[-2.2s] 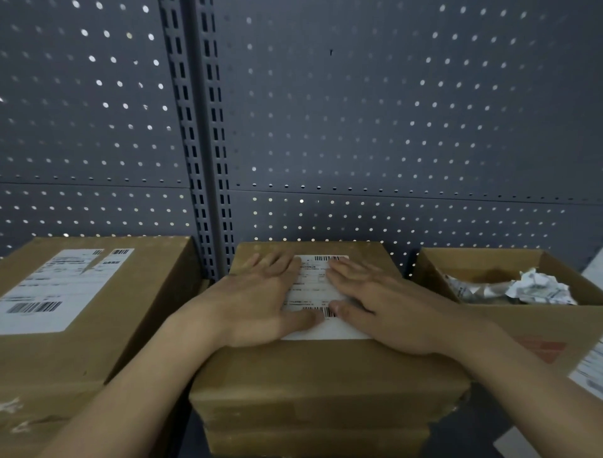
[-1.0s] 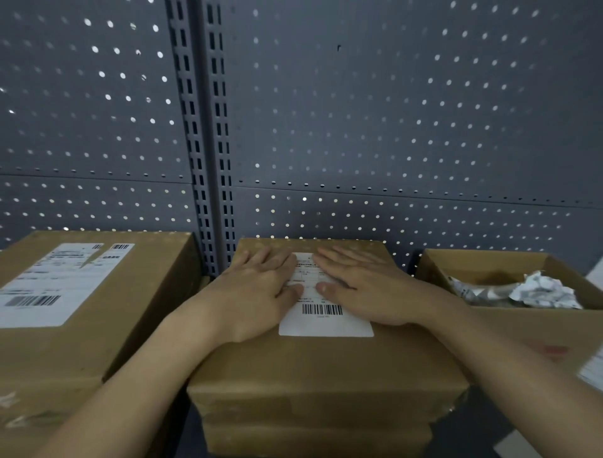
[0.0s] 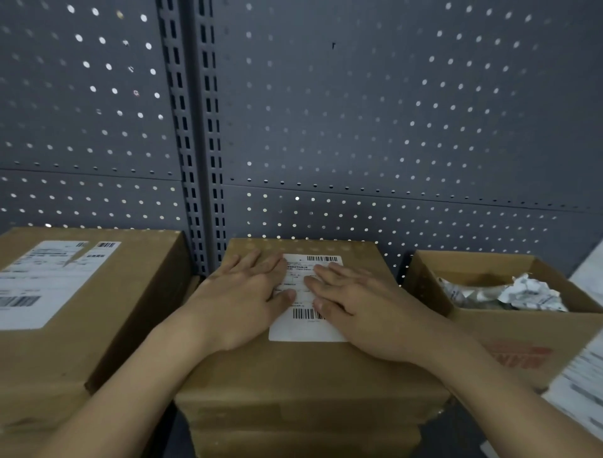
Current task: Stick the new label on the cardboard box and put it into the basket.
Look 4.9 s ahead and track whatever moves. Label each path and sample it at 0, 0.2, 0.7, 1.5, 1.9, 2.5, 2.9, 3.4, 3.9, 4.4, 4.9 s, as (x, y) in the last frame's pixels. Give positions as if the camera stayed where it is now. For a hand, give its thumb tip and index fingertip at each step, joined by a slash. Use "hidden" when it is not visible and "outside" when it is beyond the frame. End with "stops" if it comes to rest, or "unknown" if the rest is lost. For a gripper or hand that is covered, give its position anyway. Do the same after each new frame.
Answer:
flat cardboard box with intact label: (309, 327) (309, 327) (309, 327) (316, 331) (314, 379) outside hidden hidden outside outside outside
left hand: (295, 285)/(291, 247) (298, 280)/(298, 251) (287, 293)/(293, 260) (244, 297)/(238, 279) (231, 317)/(241, 300) outside outside outside outside outside outside
right hand: (314, 295)/(302, 267) (317, 296)/(303, 270) (328, 304)/(315, 276) (394, 299)/(383, 283) (426, 365)/(415, 333) unknown

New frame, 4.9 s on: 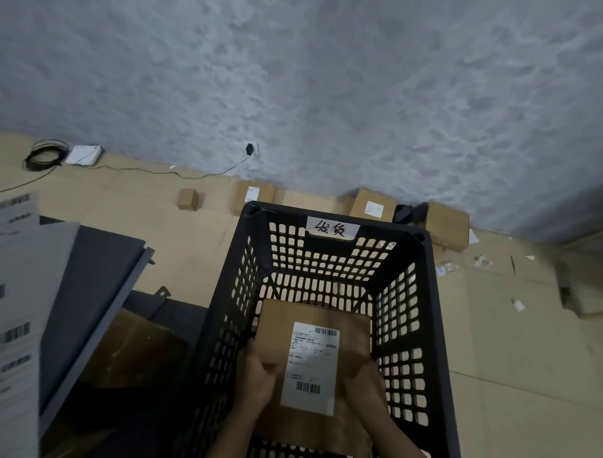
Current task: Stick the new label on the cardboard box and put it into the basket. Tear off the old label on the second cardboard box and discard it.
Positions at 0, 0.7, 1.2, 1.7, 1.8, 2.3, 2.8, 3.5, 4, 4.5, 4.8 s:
flat cardboard box with intact label: (310, 375) (311, 398) (311, 398) hidden hidden hidden hidden hidden hidden hidden hidden
left hand: (284, 370)/(263, 341) (290, 331)/(275, 300) (163, 387)/(148, 333) unknown
right hand: (349, 378)/(367, 365) (326, 314)/(331, 309) (218, 317)/(206, 271) unknown

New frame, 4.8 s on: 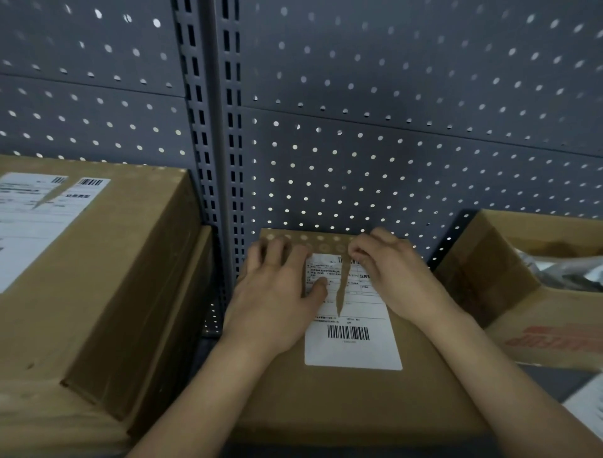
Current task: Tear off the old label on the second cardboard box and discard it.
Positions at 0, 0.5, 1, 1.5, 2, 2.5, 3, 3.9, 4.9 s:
right hand: (357, 252)/(353, 257) (353, 252)/(350, 258) (360, 249)/(355, 252) (365, 251)/(361, 261) (351, 268)/(347, 264) (364, 260)/(363, 269) (346, 291)/(340, 243) (374, 272)/(366, 268) (350, 280)/(347, 283)

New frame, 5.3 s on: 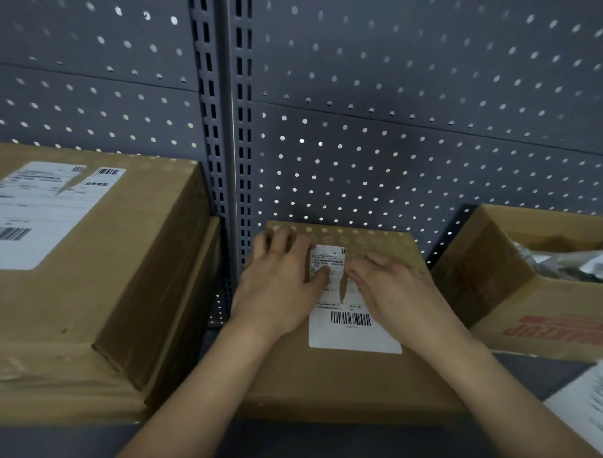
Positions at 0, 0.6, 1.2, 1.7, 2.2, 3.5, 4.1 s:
right hand: (354, 281)/(344, 274) (349, 273)/(348, 274) (347, 272)/(348, 273) (362, 278)/(349, 266) (348, 277)/(347, 278) (352, 294)/(353, 285) (361, 298)/(360, 302)

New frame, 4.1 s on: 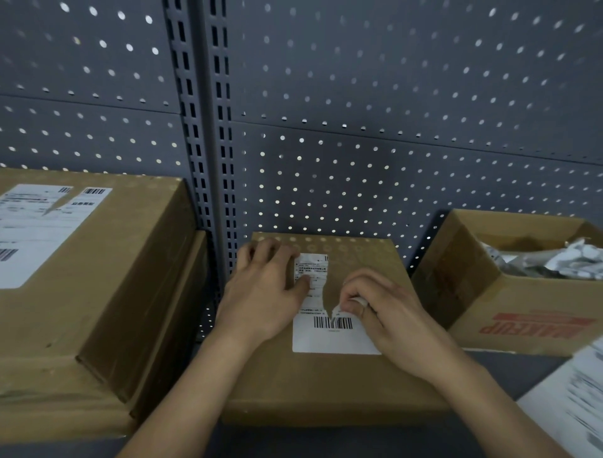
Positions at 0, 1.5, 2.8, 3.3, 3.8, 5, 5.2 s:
torn old shipping label: (327, 308) (315, 305) stops
left hand: (309, 272)/(299, 242) (309, 276)/(299, 242) (307, 288)/(297, 256) (306, 289)/(297, 257) (306, 290)/(297, 257) (298, 285)/(297, 252) (290, 290)/(286, 254)
right hand: (341, 303)/(341, 307) (351, 299)/(349, 243) (350, 348)/(344, 355) (345, 340)/(339, 350) (345, 336)/(325, 347) (339, 334)/(324, 345) (343, 338)/(326, 346)

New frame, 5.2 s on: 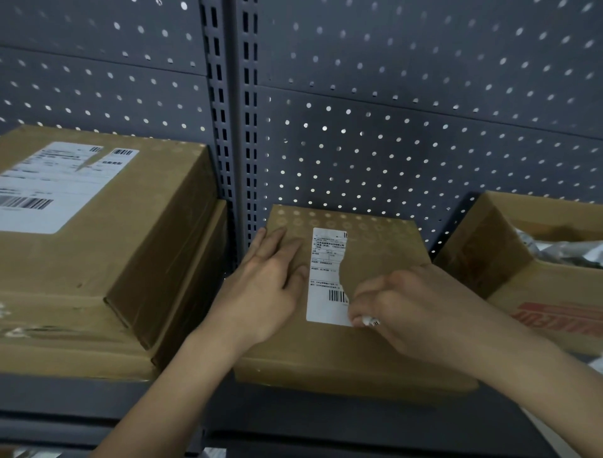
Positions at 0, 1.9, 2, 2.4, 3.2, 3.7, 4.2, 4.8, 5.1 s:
torn old shipping label: (327, 278) hidden (326, 277) (325, 276) (324, 273) (322, 272) (319, 274) (314, 259) (319, 242)
left hand: (307, 261)/(305, 227) (289, 257)/(301, 228) (289, 257)/(302, 228) (288, 258)/(301, 228) (285, 257)/(300, 226) (286, 257)/(301, 223) (286, 253)/(300, 219) (279, 257)/(300, 217) (280, 254)/(291, 211)

